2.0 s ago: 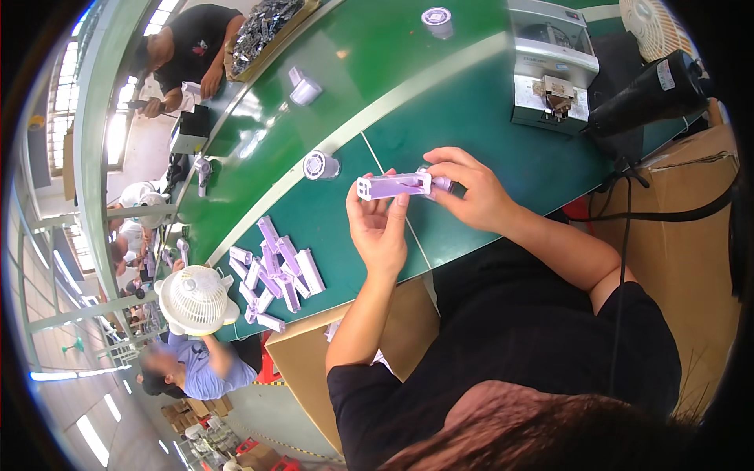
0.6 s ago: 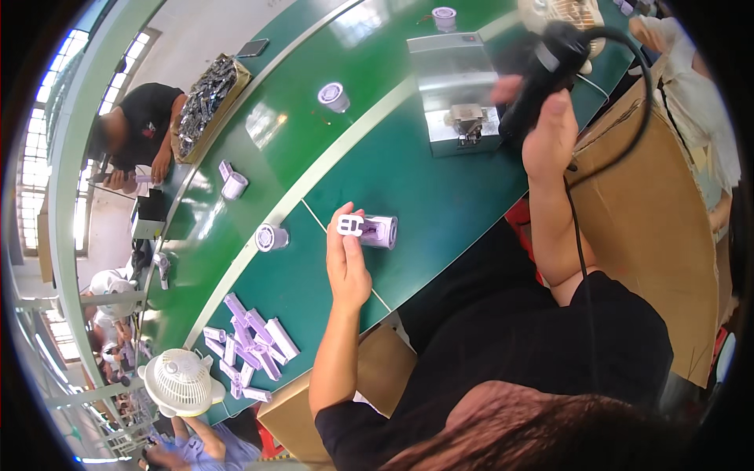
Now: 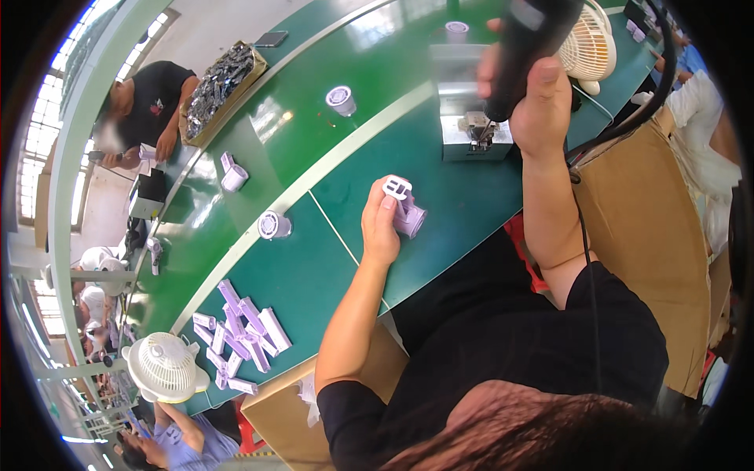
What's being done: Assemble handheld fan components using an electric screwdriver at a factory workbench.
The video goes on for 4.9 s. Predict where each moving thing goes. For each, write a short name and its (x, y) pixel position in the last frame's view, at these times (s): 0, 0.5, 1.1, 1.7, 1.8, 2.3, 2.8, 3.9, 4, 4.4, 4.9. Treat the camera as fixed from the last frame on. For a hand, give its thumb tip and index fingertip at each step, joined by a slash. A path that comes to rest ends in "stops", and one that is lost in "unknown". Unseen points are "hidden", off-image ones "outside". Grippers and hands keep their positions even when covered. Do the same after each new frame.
black electric screwdriver: (527, 49) (496, 44) (343, 88) (326, 101) (326, 101) (309, 90) (365, 102) (368, 95) (366, 90) (355, 82) (356, 106)
lilac fan handle: (399, 194) (401, 195) (396, 202) (396, 208) (395, 208) (398, 202) (391, 208) (389, 212) stops
round lilac fan head: (411, 219) (411, 219) (408, 223) (407, 223) (406, 223) (407, 224) (403, 225) (401, 229) (402, 235) stops
round lilac fan head: (341, 100) (341, 100) (341, 100) (341, 100) (341, 100) (341, 100) (341, 100) (341, 100) (341, 100) (277, 154) (308, 201)
left hand: (383, 194)/(399, 180) (384, 183)/(404, 188) (380, 189)/(405, 195) (377, 196)/(393, 189) (375, 195)/(391, 187) (380, 192)/(405, 186) (407, 230)/(394, 228) (388, 219)/(379, 225) (354, 199)/(342, 201) (300, 152)/(274, 144) (321, 203)/(302, 184)
right hand: (557, 62)/(486, 22) outside (361, 69)/(312, 99) (379, 116)/(316, 126) (377, 118)/(318, 130) (322, 65)/(311, 113) (369, 24)/(331, 64) (388, 31)/(328, 64) (380, 36)/(317, 62) (374, 48)/(314, 77) (379, 52)/(305, 80)

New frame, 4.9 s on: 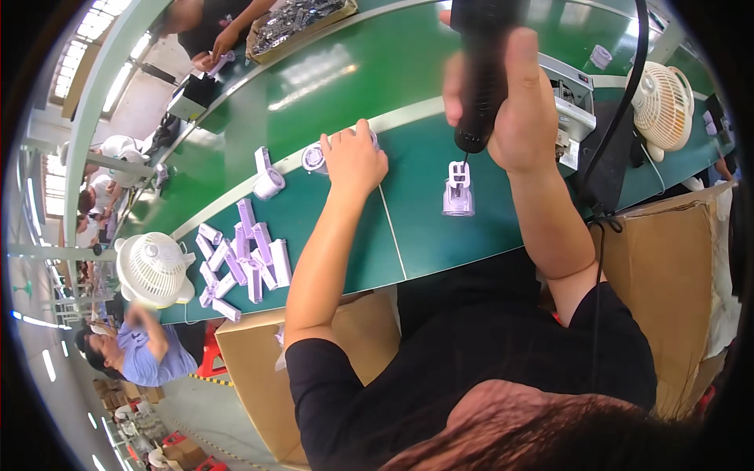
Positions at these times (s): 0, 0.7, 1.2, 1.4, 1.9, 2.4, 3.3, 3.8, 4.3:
black electric screwdriver: (483, 65) (472, 71) (482, 79) (483, 85) (484, 83) (621, 119) (635, 153) stops
lilac fan handle: (458, 181) (466, 182) (468, 182) (467, 182) (467, 181) (307, 184) (300, 173) stops
round lilac fan head: (458, 204) (462, 204) (463, 204) (462, 204) (464, 203) (327, 216) (307, 200) stops
round lilac fan head: (581, 46) (581, 46) (581, 46) (581, 46) (581, 46) (581, 46) (434, 62) (462, 177) (439, 194)
left hand: (375, 150)/(363, 125) (457, 217)/(464, 168) (461, 217)/(466, 175) (461, 219)/(465, 175) (461, 217)/(464, 173) (341, 206)/(312, 197) (444, 80)/(409, 64) (461, 192)/(462, 159) (295, 251)/(277, 252)
right hand: (536, 29)/(442, 20) (508, 77)/(442, 77) (523, 106)/(438, 90) (527, 107)/(434, 87) (550, 94)/(437, 68) (664, 148)/(599, 75) (571, 196)/(592, 188) (469, 188)/(480, 150) (457, 200)/(449, 178)

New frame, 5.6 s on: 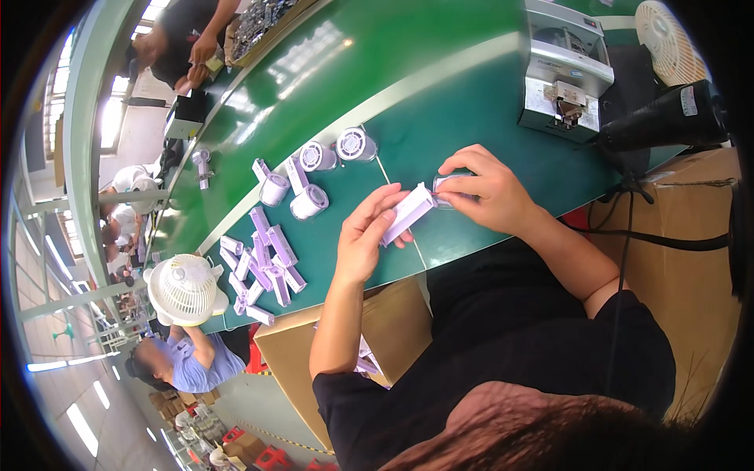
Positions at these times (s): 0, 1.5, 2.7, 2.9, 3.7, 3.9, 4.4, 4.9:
black electric screwdriver: (662, 120) (662, 120) (660, 53) (635, 41) (582, 27) (487, 25) (490, 35) (483, 42)
round lilac fan head: (449, 190) (465, 196) (492, 186) (490, 183) (493, 183) (485, 185) stops
lilac fan handle: (406, 213) (438, 185) (487, 155) (489, 152) (496, 152) (485, 157) (485, 161) (487, 163)
left hand: (388, 212)/(403, 193) (450, 200)/(439, 169) (476, 137)/(494, 155) (471, 133)/(496, 158) (476, 131)/(499, 159) (466, 135)/(493, 157) stops
right hand: (451, 193)/(445, 188) (462, 213)/(453, 167) unknown

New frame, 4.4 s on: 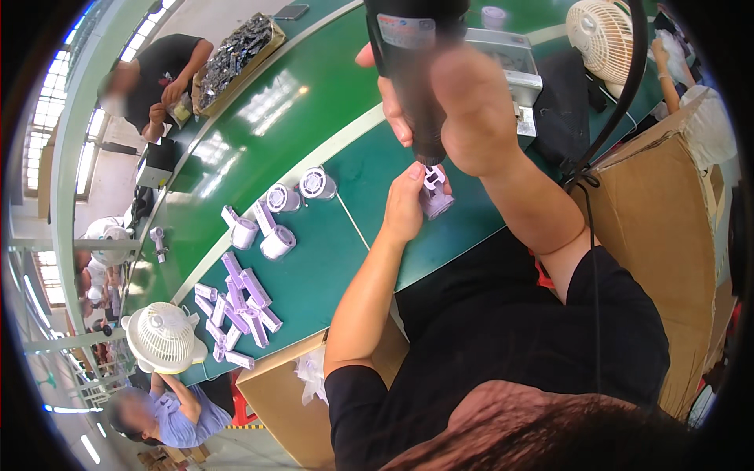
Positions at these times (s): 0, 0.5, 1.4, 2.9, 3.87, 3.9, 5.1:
black electric screwdriver: (418, 71) (415, 77) (596, 81) (590, 101) stops
round lilac fan head: (437, 203) (438, 202) (360, 156) (355, 153) stops
lilac fan handle: (434, 181) (435, 183) hidden (333, 133) stops
round lilac fan head: (427, 45) (427, 45) (427, 45) (408, 205) (421, 209) (421, 209) (432, 207)
lilac fan handle: (254, 288) (254, 288) (254, 288) (250, 281) (381, 244) (381, 244) (418, 214)
left hand: (415, 164)/(443, 177) (415, 164)/(443, 177) (342, 111)/(321, 111) (259, 284)/(244, 296) (381, 259)/(370, 245) (382, 258)/(371, 244) (417, 235)/(423, 206)
right hand: (429, 56)/(387, 79) (431, 77)/(373, 89) (629, 82)/(578, 39) (418, 213)/(409, 185) (420, 215)/(419, 209) (420, 215)/(419, 209) (439, 232)/(420, 193)

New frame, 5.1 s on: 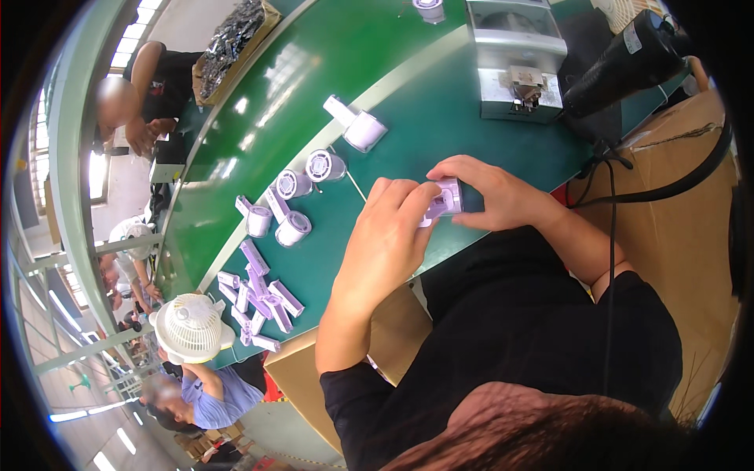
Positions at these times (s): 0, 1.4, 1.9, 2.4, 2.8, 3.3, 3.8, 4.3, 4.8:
black electric screwdriver: (621, 66) (618, 28) (625, 15) (442, 37) (410, 58) (417, 58) (416, 54) (422, 61) (412, 80)
lilac fan handle: (429, 210) (434, 188) (437, 185) (435, 187) (431, 189) (431, 187) (432, 181) (433, 181) (440, 175)
left hand: (433, 222)/(438, 192) (433, 166)/(453, 158) (439, 159)/(460, 152) (436, 161)/(457, 155) (428, 165)/(452, 157) (427, 168)/(451, 158) (439, 205)/(430, 201) (443, 205)/(431, 198) (463, 201)/(438, 162)
right hand: (459, 214)/(436, 174) (700, 101)/outside unknown

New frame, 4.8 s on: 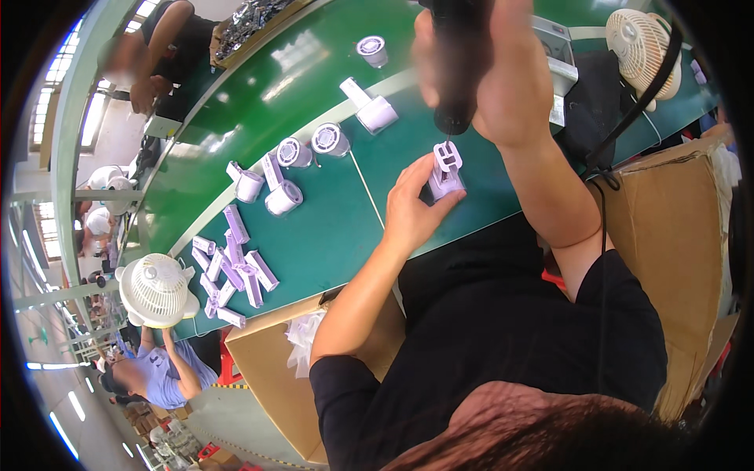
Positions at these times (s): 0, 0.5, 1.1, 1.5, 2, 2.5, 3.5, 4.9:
black electric screwdriver: (459, 59) (457, 58) (462, 66) (560, 18) (591, 81) (598, 102) (613, 97) (613, 97)
round lilac fan head: (447, 184) (446, 184) (446, 185) (443, 186) hidden hidden (400, 108) (400, 108)
lilac fan handle: (448, 161) (447, 163) (446, 165) (445, 160) (405, 47) (385, 70) (377, 87) (377, 87)
round lilac fan head: (372, 51) (372, 51) (372, 51) (372, 51) (372, 51) (372, 51) (387, 163) (447, 155)
lilac fan handle: (262, 271) (262, 271) (262, 271) (262, 271) (262, 271) (262, 271) (262, 271) (380, 220)
right hand: (592, 52)/outside (590, 174)/(420, 44) (533, 59)/(392, 47) unknown

